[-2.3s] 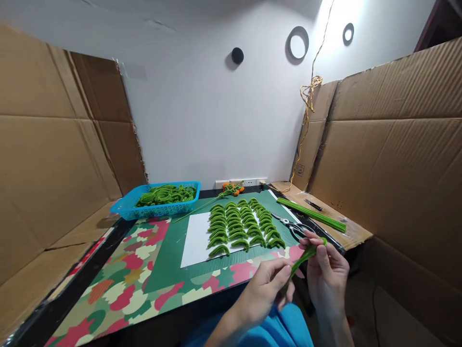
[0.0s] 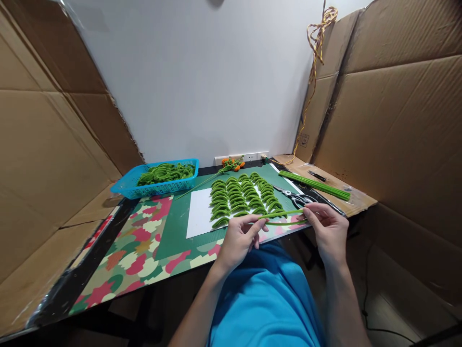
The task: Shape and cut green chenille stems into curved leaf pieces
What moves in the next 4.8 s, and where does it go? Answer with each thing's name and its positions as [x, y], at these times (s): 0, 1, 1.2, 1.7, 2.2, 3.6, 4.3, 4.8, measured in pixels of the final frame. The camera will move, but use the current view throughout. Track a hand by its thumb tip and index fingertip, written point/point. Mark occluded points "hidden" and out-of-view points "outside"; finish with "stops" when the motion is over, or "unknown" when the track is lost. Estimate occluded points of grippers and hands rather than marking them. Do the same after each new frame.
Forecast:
right hand: [304, 209]/[305, 207] [310, 223]/[310, 217] [311, 223]/[312, 216] [311, 222]/[313, 220] [310, 222]/[313, 223] [311, 223]/[316, 216] [313, 223]/[319, 223] [311, 221]/[314, 220]

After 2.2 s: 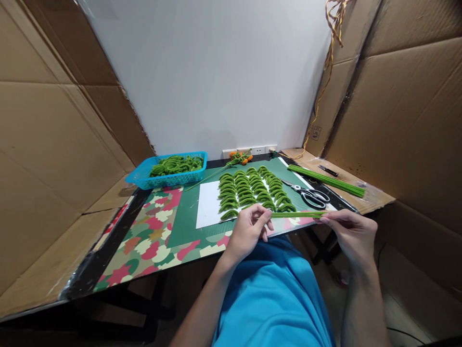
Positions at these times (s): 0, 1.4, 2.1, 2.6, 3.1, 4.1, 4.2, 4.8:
right hand: [320, 216]/[324, 218] [322, 217]/[327, 210] [323, 218]/[330, 218] [321, 215]/[324, 214] [323, 215]/[324, 214] [314, 217]/[314, 213] [315, 216]/[312, 210] [318, 209]/[316, 212]

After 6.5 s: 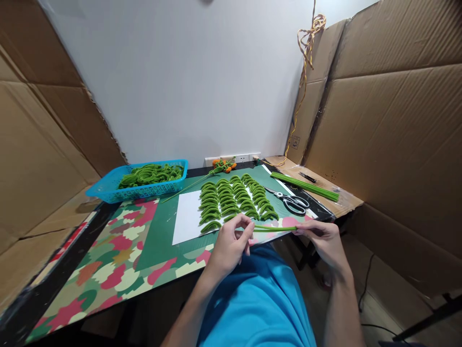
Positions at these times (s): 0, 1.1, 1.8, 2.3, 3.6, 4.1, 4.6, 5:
folded green chenille stem: [272, 229] [274, 230] [275, 227] [274, 230] [274, 236] [269, 233] [293, 203] [276, 229]
left hand: [259, 223]/[254, 229] [265, 233]/[264, 242] [266, 232]/[263, 240] [266, 235]/[264, 241] [265, 237]/[265, 245] [265, 234]/[264, 237] [264, 233]/[259, 243] [268, 238]/[268, 231]
right hand: [298, 229]/[297, 228] [288, 201]/[288, 192] [285, 210]/[284, 200] [282, 213]/[279, 203] [301, 217]/[294, 214] [286, 224]/[285, 225] [312, 213]/[313, 214] [299, 224]/[297, 221]

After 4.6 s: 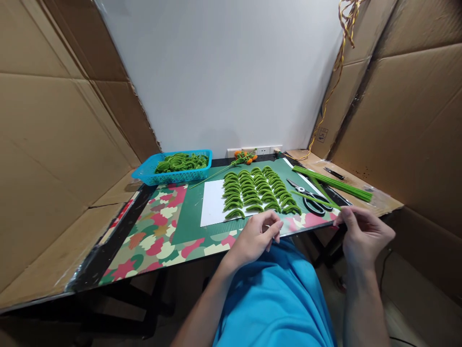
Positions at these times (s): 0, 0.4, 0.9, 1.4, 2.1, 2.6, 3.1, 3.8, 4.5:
folded green chenille stem: [319, 195] [299, 220] [284, 227] [284, 230] [291, 229] [296, 227] [291, 219] [273, 220] [277, 229]
left hand: [287, 222]/[280, 231] [291, 227]/[290, 221] [292, 232]/[287, 226] [293, 229]/[288, 233] [294, 230]/[295, 243] [298, 241]/[297, 238] [282, 218]/[284, 225] [271, 205]/[265, 218] [274, 207]/[265, 214]
right hand: [341, 207]/[342, 208] [325, 217]/[323, 214] [299, 233]/[298, 238] [287, 237]/[288, 241] [291, 225]/[289, 227] [297, 224]/[295, 226] [305, 218]/[301, 217] [286, 233]/[288, 241] [288, 235]/[295, 250]

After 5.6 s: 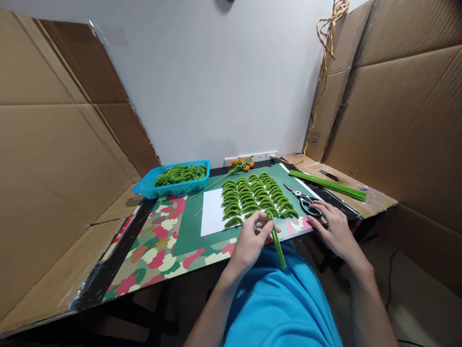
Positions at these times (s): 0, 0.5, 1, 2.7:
black and white scissors: [302, 199] [310, 203] [316, 206] [329, 157]
right hand: [309, 215]/[308, 207] [320, 225]/[320, 210] [329, 225]/[322, 213] [406, 177]/[370, 185]

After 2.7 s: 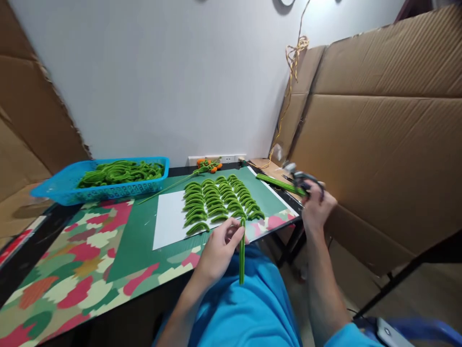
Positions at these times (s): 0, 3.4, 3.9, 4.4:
folded green chenille stem: [243, 252] [186, 276] [192, 273] [194, 270]
black and white scissors: [296, 174] [191, 239] [194, 236] [195, 236]
left hand: [246, 235]/[241, 242] [192, 230]/[193, 231] [199, 231]/[199, 239] [205, 232]/[201, 245]

